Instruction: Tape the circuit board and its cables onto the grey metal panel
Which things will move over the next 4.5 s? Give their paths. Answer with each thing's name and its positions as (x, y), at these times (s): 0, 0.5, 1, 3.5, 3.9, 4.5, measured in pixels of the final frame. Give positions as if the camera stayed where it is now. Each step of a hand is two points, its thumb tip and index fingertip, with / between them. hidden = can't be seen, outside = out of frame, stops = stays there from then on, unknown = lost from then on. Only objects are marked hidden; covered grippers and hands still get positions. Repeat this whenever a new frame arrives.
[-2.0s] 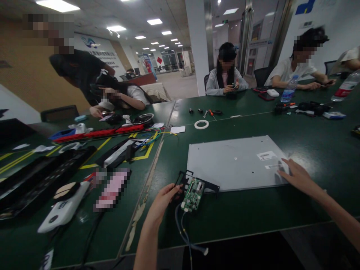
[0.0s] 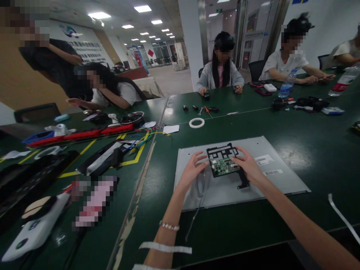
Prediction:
white tape strip: (343, 218) (343, 218) (343, 218) hidden (311, 186) (232, 148)
white tape strip: (151, 268) (148, 265) hidden outside outside (155, 269)
left hand: (209, 163)/(205, 153) (219, 180)/(217, 155) (218, 178)/(219, 158) (221, 181)/(225, 168) stops

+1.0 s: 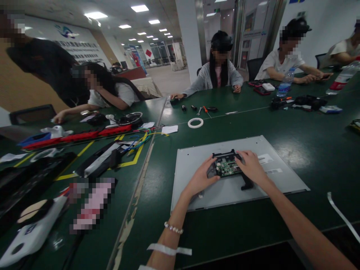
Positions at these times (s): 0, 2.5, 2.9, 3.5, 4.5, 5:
white tape strip: (343, 217) hidden (311, 184) (232, 147) (233, 153) (234, 154)
white tape strip: (169, 250) (171, 250) (171, 250) (172, 251) (187, 226) (186, 227)
white tape strip: hidden outside outside outside (178, 245) (179, 246)
left hand: (218, 178)/(218, 159) (220, 181)/(225, 168) (220, 181)/(225, 169) (219, 182)/(224, 169) (233, 163)/(230, 155) (233, 164)/(230, 154)

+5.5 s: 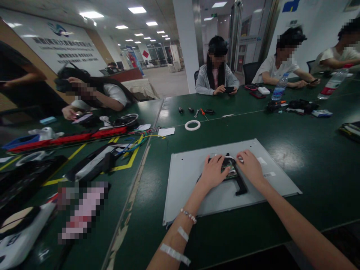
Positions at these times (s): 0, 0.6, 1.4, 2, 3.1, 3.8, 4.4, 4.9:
right hand: (239, 159)/(238, 159) (242, 171)/(235, 162) (242, 173)/(239, 163) (242, 174)/(237, 164) (242, 171)/(237, 162) (236, 169)/(231, 159) (240, 167)/(236, 156) (241, 167)/(236, 157)

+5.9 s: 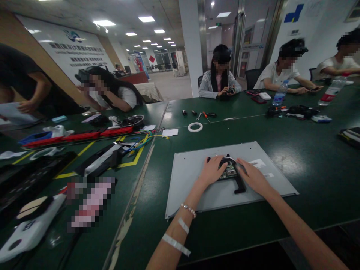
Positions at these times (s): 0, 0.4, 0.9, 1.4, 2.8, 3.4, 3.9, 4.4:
white tape strip: (183, 225) (183, 224) (174, 229) (162, 241) (182, 217) (200, 167) (199, 177) (202, 181)
white tape strip: (176, 245) (176, 244) (168, 251) (160, 267) (157, 267) outside outside outside
left hand: (227, 164)/(226, 157) (226, 164)/(225, 157) (216, 156)/(217, 150) (194, 152)/(199, 152) (193, 154)/(196, 155) (189, 160)/(191, 158) (194, 165)/(197, 161) (202, 180)/(204, 173)
right hand: (240, 169)/(237, 161) (242, 171)/(239, 161) (251, 165)/(246, 158) (185, 245)/(177, 228) (198, 226)/(193, 228) (208, 182)/(204, 175) (205, 190)/(202, 187) (205, 188)/(202, 187)

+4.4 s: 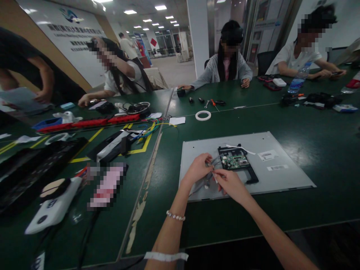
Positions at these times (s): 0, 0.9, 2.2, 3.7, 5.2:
white tape strip: (166, 257) (167, 256) (168, 254) (253, 168) (258, 169)
left hand: (212, 167)/(214, 161) (214, 174)/(212, 161) (212, 162)/(213, 154) (238, 171)/(244, 162) (251, 187)/(256, 174)
right hand: (216, 175)/(211, 174) (221, 210)/(218, 188) (205, 234)/(195, 219) (261, 168)/(257, 168) (264, 171)/(258, 166)

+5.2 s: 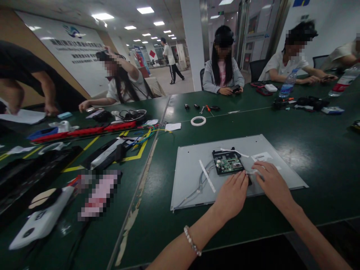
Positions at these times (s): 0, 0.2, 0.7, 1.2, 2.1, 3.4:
left hand: (245, 191)/(250, 178) (245, 190)/(249, 177) (245, 193)/(248, 178) (243, 195)/(243, 179) (242, 196)/(242, 180) (247, 200)/(244, 182)
right hand: (257, 174)/(252, 169) (256, 181)/(249, 171) (253, 189)/(250, 174) (254, 188)/(253, 174) (254, 190)/(252, 174) (270, 186)/(265, 168)

